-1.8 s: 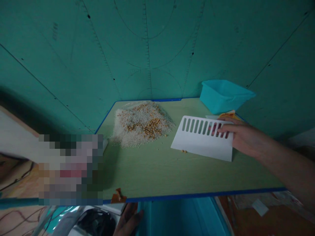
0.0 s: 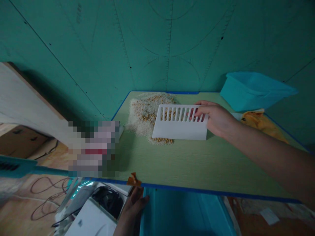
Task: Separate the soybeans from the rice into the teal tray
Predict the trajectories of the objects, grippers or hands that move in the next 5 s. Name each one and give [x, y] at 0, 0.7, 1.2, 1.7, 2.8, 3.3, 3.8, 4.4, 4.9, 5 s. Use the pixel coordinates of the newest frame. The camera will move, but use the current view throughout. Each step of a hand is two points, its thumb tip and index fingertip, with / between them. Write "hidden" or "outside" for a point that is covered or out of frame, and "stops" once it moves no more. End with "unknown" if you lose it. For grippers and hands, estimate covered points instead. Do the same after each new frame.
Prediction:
white slotted plastic scraper: [181, 122] [186, 131] [190, 138] [195, 143] hidden hidden hidden [193, 162] [187, 171] [189, 165]
teal plastic tray: [186, 216] [187, 217] [188, 217] [190, 217] [212, 222] [214, 227] [187, 223] [169, 217] [170, 220] [170, 220]
left hand: [147, 192]/[144, 186] [148, 194]/[144, 184] [147, 193]/[143, 188] [149, 194]/[145, 187] [171, 191]/[167, 187] [172, 192]/[166, 187] [149, 189]/[146, 179] [134, 190]/[132, 178] [133, 192]/[128, 186] [134, 192]/[129, 185]
right hand: [195, 116]/[195, 108] [200, 123]/[199, 116] [206, 129]/[205, 121] [212, 134]/[212, 126] unknown

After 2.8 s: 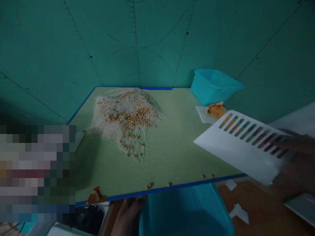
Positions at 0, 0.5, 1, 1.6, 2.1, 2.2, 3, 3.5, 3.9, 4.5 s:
white slotted plastic scraper: hidden hidden hidden [163, 161] [154, 173] [157, 166] [154, 133] [154, 132] [154, 138] [151, 148]
teal plastic tray: [185, 214] [185, 219] [162, 224] [141, 226] [141, 230] [142, 229] [152, 219] [152, 219] [151, 221] [153, 222]
pile of rice and soybeans: [127, 116] [127, 116] [127, 116] [127, 116] [127, 116] [127, 116] [122, 114] [118, 115] stops
left hand: [145, 194]/[141, 192] [146, 196]/[140, 191] [119, 201]/[117, 189] [97, 208]/[96, 194] [95, 212]/[90, 206] [96, 212]/[91, 203] [113, 200]/[110, 190] [114, 199]/[110, 191] [111, 203]/[113, 188] [112, 205]/[113, 191]

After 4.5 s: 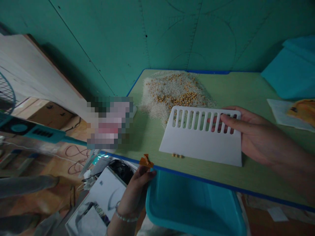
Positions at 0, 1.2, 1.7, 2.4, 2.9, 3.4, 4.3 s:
white slotted plastic scraper: [203, 135] [221, 110] [210, 118] [206, 128] [204, 134] [203, 147] [219, 127]
teal plastic tray: [194, 205] [193, 205] [193, 204] [193, 204] [193, 204] [190, 201] [187, 203]
right hand: [218, 117]/[219, 114] [244, 99]/[250, 92] [232, 105]/[236, 98] [226, 113]/[226, 106] [224, 120]/[224, 112] [222, 130]/[222, 122] [233, 115]/[234, 108]

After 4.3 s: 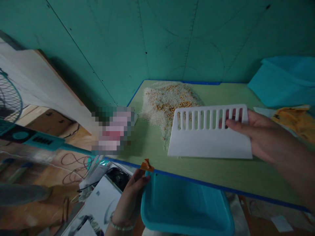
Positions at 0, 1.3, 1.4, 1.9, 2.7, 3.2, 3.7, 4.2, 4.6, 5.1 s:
white slotted plastic scraper: [211, 132] [196, 109] [194, 111] [189, 119] [184, 129] [182, 134] [182, 136] [197, 136] [193, 135] [199, 147]
right hand: [221, 122]/[222, 116] [210, 102]/[212, 97] [208, 104]/[210, 99] [202, 110]/[201, 106] [196, 118]/[195, 113] [193, 123]/[191, 118] [192, 124]/[191, 120] [210, 126]/[208, 120] [207, 126]/[205, 120] [213, 136]/[210, 130]

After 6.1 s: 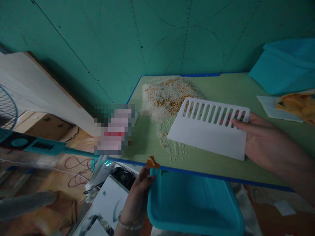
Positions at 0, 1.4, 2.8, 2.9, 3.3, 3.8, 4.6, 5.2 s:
white slotted plastic scraper: [210, 128] [198, 142] [193, 102] [200, 101] [199, 113] [196, 111] [188, 122] [186, 130]
teal plastic tray: [194, 202] [181, 196] [184, 199] [184, 199] [186, 200] stops
pile of rice and soybeans: [172, 100] [172, 100] [166, 104] [166, 103] [166, 103] [166, 103] [169, 100] [171, 100]
left hand: [155, 175]/[155, 162] [146, 175]/[141, 167] [148, 177]/[147, 168] [148, 177]/[147, 168] stops
right hand: [228, 120]/[227, 113] [214, 133]/[209, 124] [207, 97]/[209, 89] [213, 95]/[216, 88] [214, 104]/[214, 98] [211, 103]/[212, 96] [202, 111]/[202, 106] [201, 119]/[199, 114]

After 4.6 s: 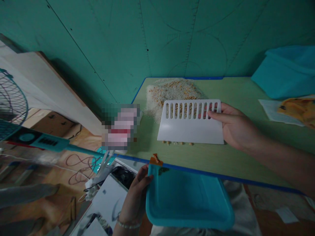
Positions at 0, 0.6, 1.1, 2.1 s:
white slotted plastic scraper: [191, 122] [190, 129] [193, 136] [207, 145]
teal plastic tray: [188, 197] [188, 197] [188, 197] [202, 200]
left hand: [155, 175]/[152, 167] [154, 175]/[153, 165] [153, 174]/[151, 166] [162, 173]/[161, 159]
right hand: [205, 112]/[205, 107] [204, 119]/[202, 114] [208, 125]/[206, 120] [228, 133]/[225, 127]

